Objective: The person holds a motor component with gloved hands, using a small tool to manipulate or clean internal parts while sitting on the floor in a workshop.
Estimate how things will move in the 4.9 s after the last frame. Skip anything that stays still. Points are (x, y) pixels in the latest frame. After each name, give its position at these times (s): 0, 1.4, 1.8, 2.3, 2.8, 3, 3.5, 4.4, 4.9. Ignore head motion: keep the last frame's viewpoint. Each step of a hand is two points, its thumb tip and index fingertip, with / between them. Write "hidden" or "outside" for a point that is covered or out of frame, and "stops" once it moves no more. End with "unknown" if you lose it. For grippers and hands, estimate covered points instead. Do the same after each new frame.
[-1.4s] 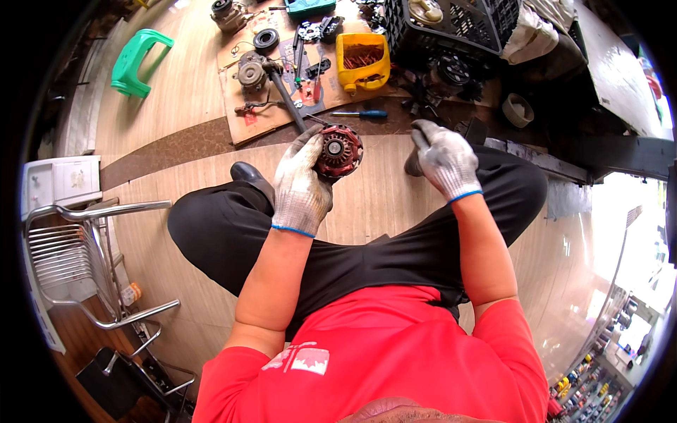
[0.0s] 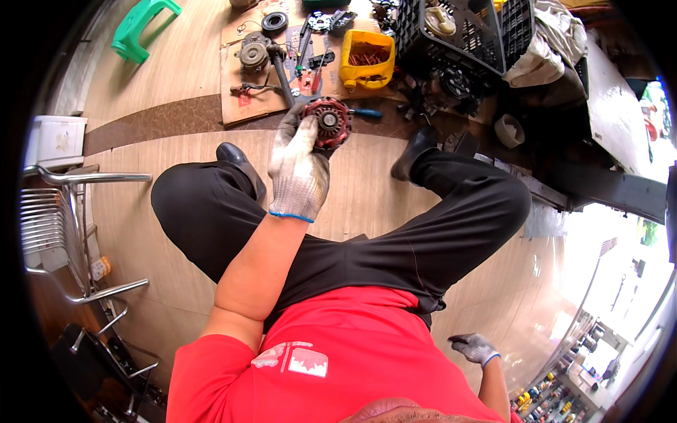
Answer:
round red motor armature with copper windings: (328, 123) (335, 124) (333, 130) (337, 138) (328, 139) (333, 140) (334, 140) (344, 155) (338, 168)
long thin copper wire: hidden hidden hidden hidden hidden hidden (452, 170) (418, 260) (432, 259)
left hand: (307, 118)/(305, 104) (315, 119)/(316, 102) (312, 123)/(321, 109) (318, 123)/(324, 112) (307, 121)/(322, 114) (310, 123)/(323, 115) (316, 122)/(325, 116) (341, 128)/(341, 124) (341, 143)/(340, 135)
right hand: (459, 333)/(455, 328) (353, 157)/(351, 159) (361, 155)/(366, 150) (399, 154)/(406, 148) (416, 172)/(422, 175) (458, 151)/(463, 148) (481, 186)/(484, 174) (465, 319)/(460, 297) (354, 194)/(347, 205)

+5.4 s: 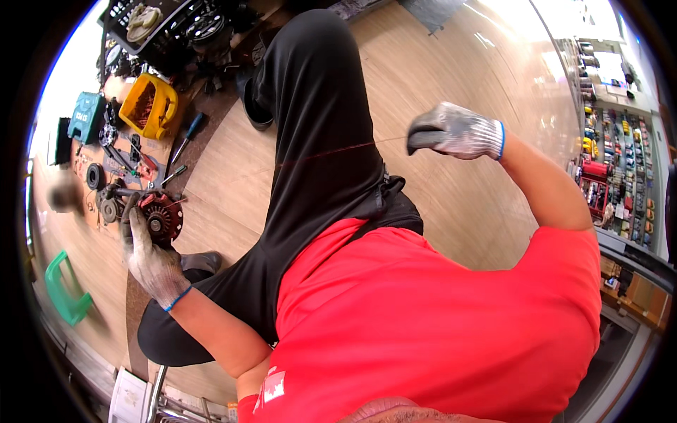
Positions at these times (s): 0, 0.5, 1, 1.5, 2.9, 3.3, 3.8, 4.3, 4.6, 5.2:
round red motor armature with copper windings: (159, 219) (177, 223) (138, 244) (175, 222) (161, 226) (156, 232) (159, 228) (162, 226) (161, 230) (158, 231)
yellow-handled pliers: hidden hidden hidden (164, 104) (124, 205) (137, 207) (135, 216) (139, 220) stops
long thin copper wire: (338, 151) (314, 165) (269, 191) (236, 208) (238, 198) (225, 199) (224, 196) (226, 205) (228, 211) (230, 221)
left hand: (130, 210)/(133, 197) (146, 217)/(148, 203) (109, 250)/(113, 232) (125, 227)/(135, 221) (119, 245)/(126, 235) (114, 254)/(122, 244) (116, 250)/(124, 240) (121, 249)/(127, 240) (118, 253)/(125, 244) (117, 256)/(119, 247)
right hand: (429, 147)/(418, 149) (423, 115)/(413, 94) (107, 120)/(104, 120) (155, 104)/(169, 90) (115, 191)/(121, 201) (149, 199)/(120, 208) (148, 203)/(119, 218) (151, 207)/(123, 220) (153, 210)/(126, 218) (152, 221)/(130, 214)

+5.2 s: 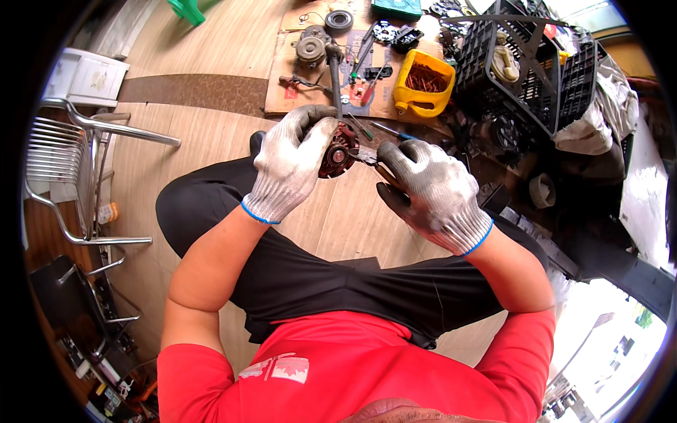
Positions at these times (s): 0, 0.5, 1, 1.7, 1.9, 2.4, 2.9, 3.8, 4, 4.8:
round red motor armature with copper windings: (337, 152) (340, 150) (339, 150) (331, 130) (326, 141) (310, 142) (316, 117) stops
yellow-handled pliers: (382, 167) (375, 167) (378, 166) (433, 110) hidden hidden hidden hidden hidden hidden
left hand: (329, 122)/(332, 118) (334, 126)/(333, 118) (335, 125)/(332, 119) (315, 113)/(316, 113) (312, 124)/(312, 125) (316, 143)/(316, 140) (316, 119)/(318, 112) outside outside outside
right hand: (388, 185)/(392, 154) (381, 180)/(392, 165) (382, 178)/(384, 162) (438, 113)/(444, 109) (429, 108)/(438, 104) (419, 73)/(434, 74) (408, 54)/(419, 50) (361, 64)/(341, 75) (353, 39)/(338, 55) (362, 36)/(359, 39)

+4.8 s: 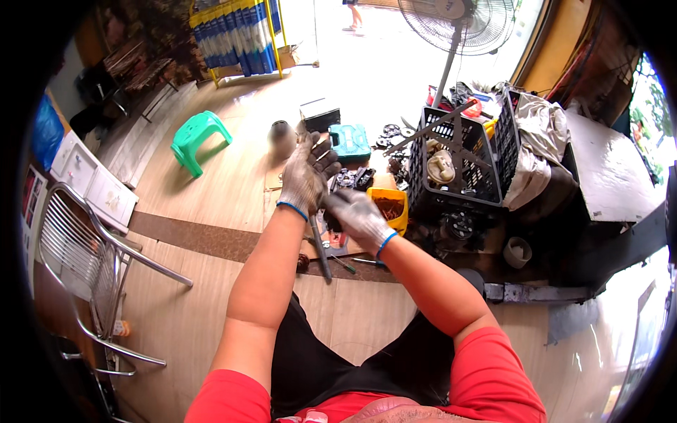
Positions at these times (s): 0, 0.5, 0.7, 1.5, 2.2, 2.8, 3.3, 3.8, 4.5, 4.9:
left hand: (305, 135)/(319, 135) (405, 191)/(394, 201) (404, 194)/(395, 202) (391, 179)/(398, 187) (410, 226)/(399, 231) (390, 213)/(387, 217) (346, 182)/(342, 182) (332, 185)/(321, 184) (332, 172)/(327, 163) (285, 150)/(311, 153)
right hand: (324, 199)/(324, 200) (387, 155)/(404, 155) (384, 157)/(392, 149) (439, 141)/(412, 133) (417, 142)/(395, 134) (396, 140)/(387, 145) (387, 172)/(383, 182) (361, 274)/(362, 260) (337, 293)/(339, 299) (350, 211)/(343, 220)

